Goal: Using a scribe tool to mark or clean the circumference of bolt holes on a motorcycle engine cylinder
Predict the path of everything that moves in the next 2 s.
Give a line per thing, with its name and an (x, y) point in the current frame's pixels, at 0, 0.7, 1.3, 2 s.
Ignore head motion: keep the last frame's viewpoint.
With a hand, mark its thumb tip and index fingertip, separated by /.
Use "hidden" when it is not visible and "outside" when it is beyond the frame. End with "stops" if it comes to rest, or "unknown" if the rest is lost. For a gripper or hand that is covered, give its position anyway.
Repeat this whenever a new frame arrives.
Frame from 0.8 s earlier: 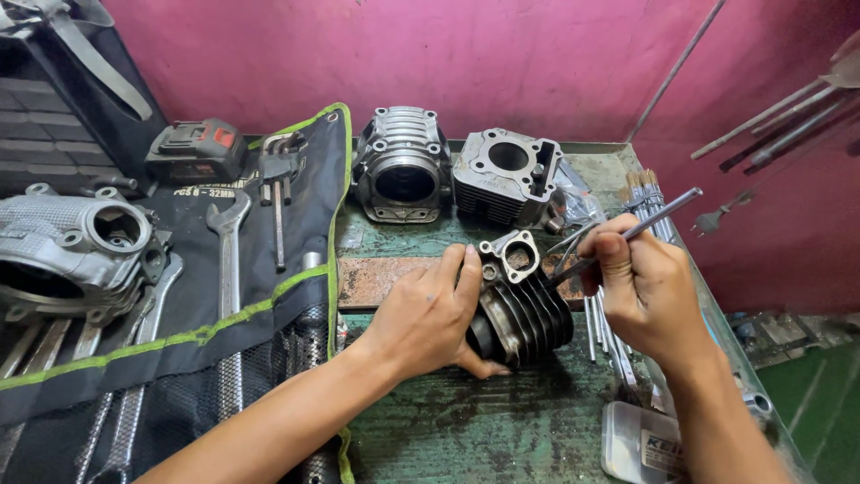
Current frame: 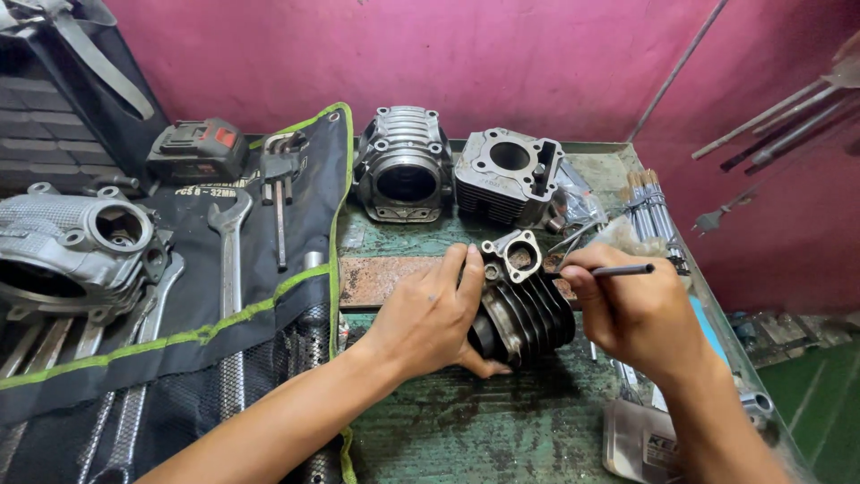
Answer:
thin metal scribe tool: (599, 272) (587, 284) (607, 278) (620, 247)
right hand: (573, 274)/(568, 267) (566, 288)/(567, 286) (578, 279)/(566, 273) (592, 250)/(590, 271)

